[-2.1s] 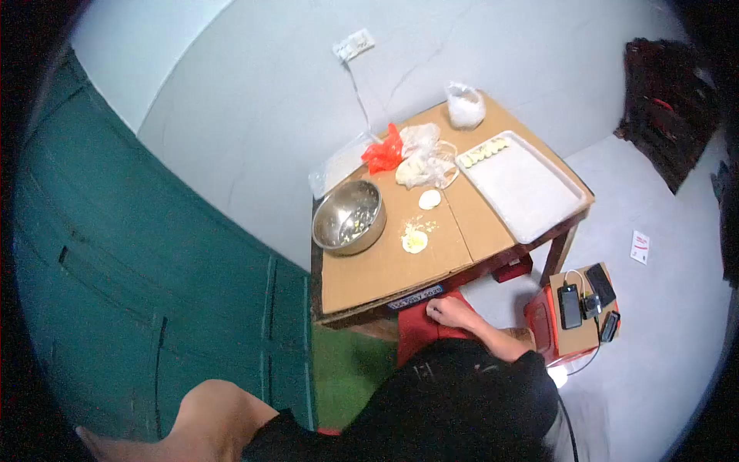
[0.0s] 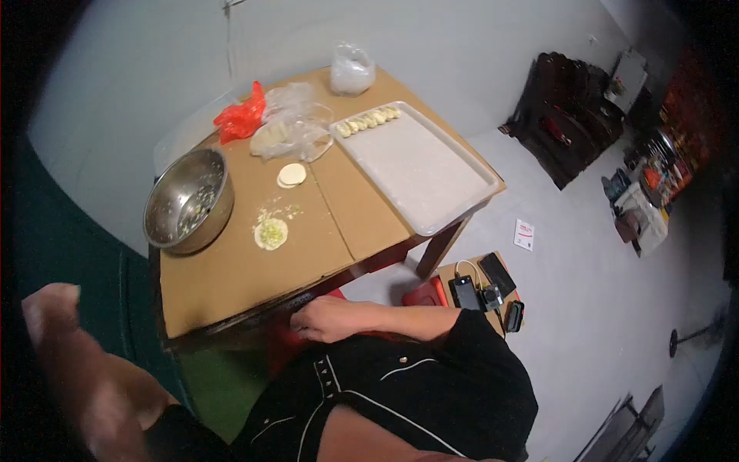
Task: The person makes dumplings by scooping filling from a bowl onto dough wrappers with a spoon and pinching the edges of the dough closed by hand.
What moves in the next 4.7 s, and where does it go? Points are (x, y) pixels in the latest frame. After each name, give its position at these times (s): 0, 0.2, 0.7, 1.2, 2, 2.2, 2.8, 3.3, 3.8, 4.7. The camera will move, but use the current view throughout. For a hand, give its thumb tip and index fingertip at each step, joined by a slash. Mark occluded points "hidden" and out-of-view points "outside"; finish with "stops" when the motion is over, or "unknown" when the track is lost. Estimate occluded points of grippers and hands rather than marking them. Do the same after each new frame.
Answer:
right hand: (302, 333)/(301, 328) (286, 294)/(285, 290) (270, 155)/(270, 159) (272, 174)/(279, 177) (274, 216)/(274, 212) (272, 216)/(272, 213) (268, 210)/(271, 206) (264, 211)/(264, 208) (264, 212)/(262, 207) (272, 216)/(262, 210)

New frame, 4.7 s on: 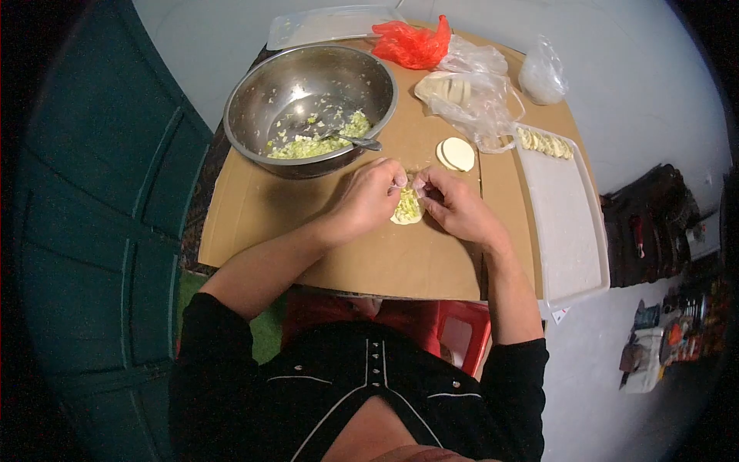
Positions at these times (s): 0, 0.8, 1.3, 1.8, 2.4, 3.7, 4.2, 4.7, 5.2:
dumpling wrapper with green filling: (405, 206) (411, 206) (411, 202) (414, 202) (415, 194) (399, 191) (405, 195) (402, 195) (406, 190)
left hand: (390, 187)/(394, 179) (400, 192)/(404, 172) (392, 200)/(387, 191) (392, 209)/(388, 199) (396, 193)/(394, 191) (390, 170)/(411, 172) (400, 177)/(420, 178) stops

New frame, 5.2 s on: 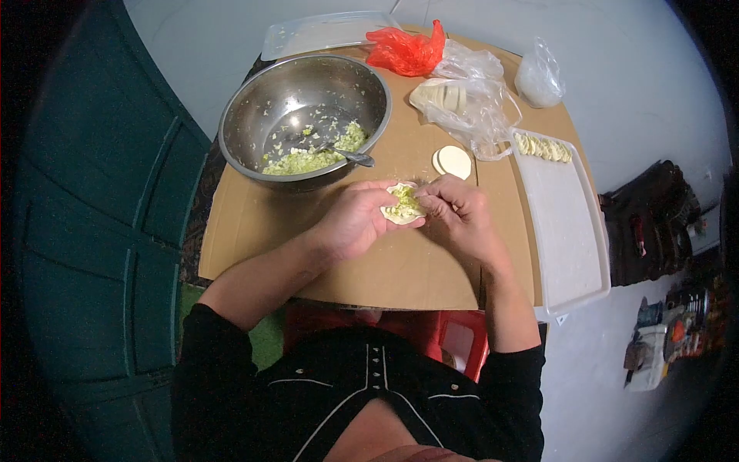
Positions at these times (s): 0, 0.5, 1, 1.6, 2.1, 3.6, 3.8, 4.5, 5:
left hand: (396, 193)/(417, 186) (392, 187)/(412, 186) (393, 192)/(412, 187) (394, 192)/(413, 183) (388, 185)/(405, 176) (405, 203)/(422, 188) (401, 203)/(420, 187) (401, 206)/(425, 189) (393, 192)/(415, 182)
right hand: (422, 201)/(422, 195) (431, 195)/(432, 187) (422, 201)/(425, 189) (407, 213)/(418, 199) (422, 197)/(425, 194) (422, 198)/(425, 193) (425, 199)/(428, 192) (414, 214)/(410, 201) (443, 182)/(436, 177)

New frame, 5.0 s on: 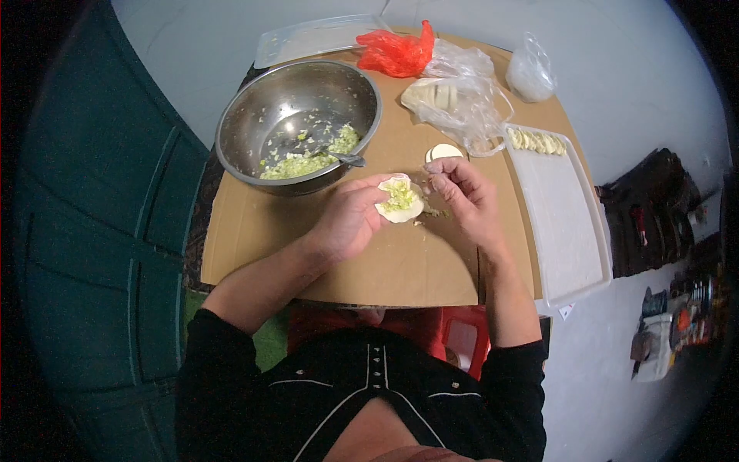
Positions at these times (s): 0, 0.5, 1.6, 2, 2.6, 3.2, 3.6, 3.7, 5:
left hand: (387, 190)/(408, 180) (381, 185)/(398, 175) (380, 184)/(400, 177) (389, 187)/(409, 186) (391, 190)/(410, 188) (399, 195)/(414, 191) (390, 186)/(408, 187) (390, 186)/(408, 187) (400, 197)/(411, 192)
right hand: (435, 179)/(428, 174) (445, 202)/(447, 195) (443, 208)/(445, 203) (420, 200)/(422, 194) (422, 201)/(425, 194) (419, 206)/(422, 199) (432, 201)/(432, 191) (430, 203)/(429, 192) (415, 207)/(425, 207)

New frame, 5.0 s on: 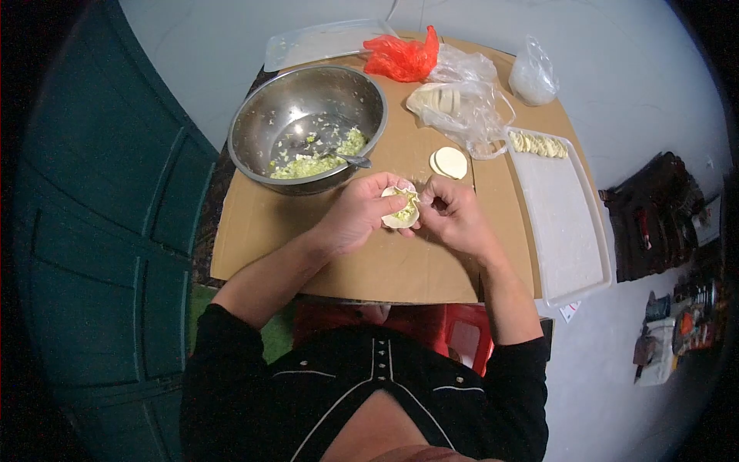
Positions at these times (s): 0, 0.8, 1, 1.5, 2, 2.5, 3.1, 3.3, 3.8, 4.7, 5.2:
dumpling wrapper with green filling: (402, 209) (397, 206) (395, 209) (395, 209) (399, 201) (407, 187) (401, 189) (401, 189) (413, 185) (400, 200) (395, 202)
left hand: (404, 197)/(414, 192) (399, 196)/(401, 188) (398, 198)/(399, 192) (399, 199)/(400, 189) (397, 190)/(400, 178) (402, 210)/(408, 184) (400, 197)/(401, 190) (400, 195)/(400, 188) (407, 211)/(410, 174) (394, 188)/(398, 191) (392, 185)/(396, 190)
right hand: (418, 207)/(427, 207) (415, 205)/(426, 203) (411, 206)/(420, 203) (413, 207)/(418, 199) (419, 201)/(423, 199) (426, 189)/(429, 190) (419, 197)/(422, 196) (415, 204)/(420, 198) (425, 187)/(429, 187) (416, 195)/(419, 194) (409, 200)/(410, 196)

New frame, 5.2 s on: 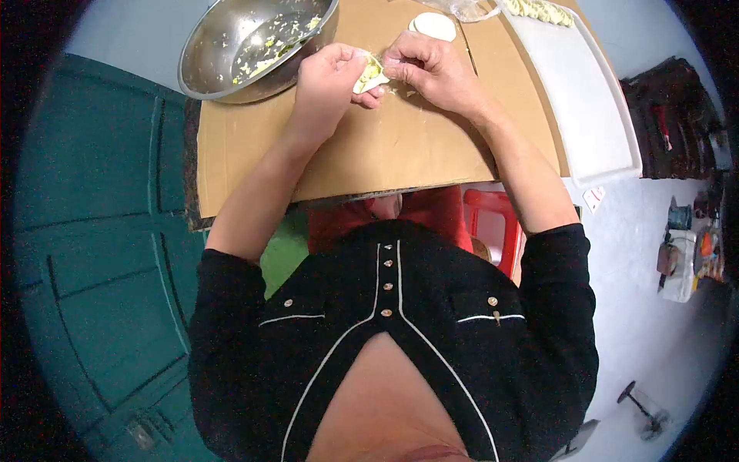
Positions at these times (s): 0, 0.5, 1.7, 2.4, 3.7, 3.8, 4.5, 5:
dumpling wrapper with green filling: (369, 74) (378, 78) (376, 59) (382, 65) (388, 62) (388, 61) (376, 64) (379, 75)
left hand: (360, 55)/(369, 62) (373, 62)/(378, 66) (619, 318)/(659, 313) (359, 18)/(398, 13) (364, 47)/(368, 35) (365, 47)/(370, 39) (364, 53)/(374, 58) (373, 67)/(376, 69)
right hand: (386, 68)/(387, 64) (386, 67)/(385, 63) (391, 56)/(394, 54) (394, 53)/(398, 49) (399, 49)/(399, 51) (400, 49)/(400, 51) (394, 57)/(398, 55) (385, 68)/(389, 63)

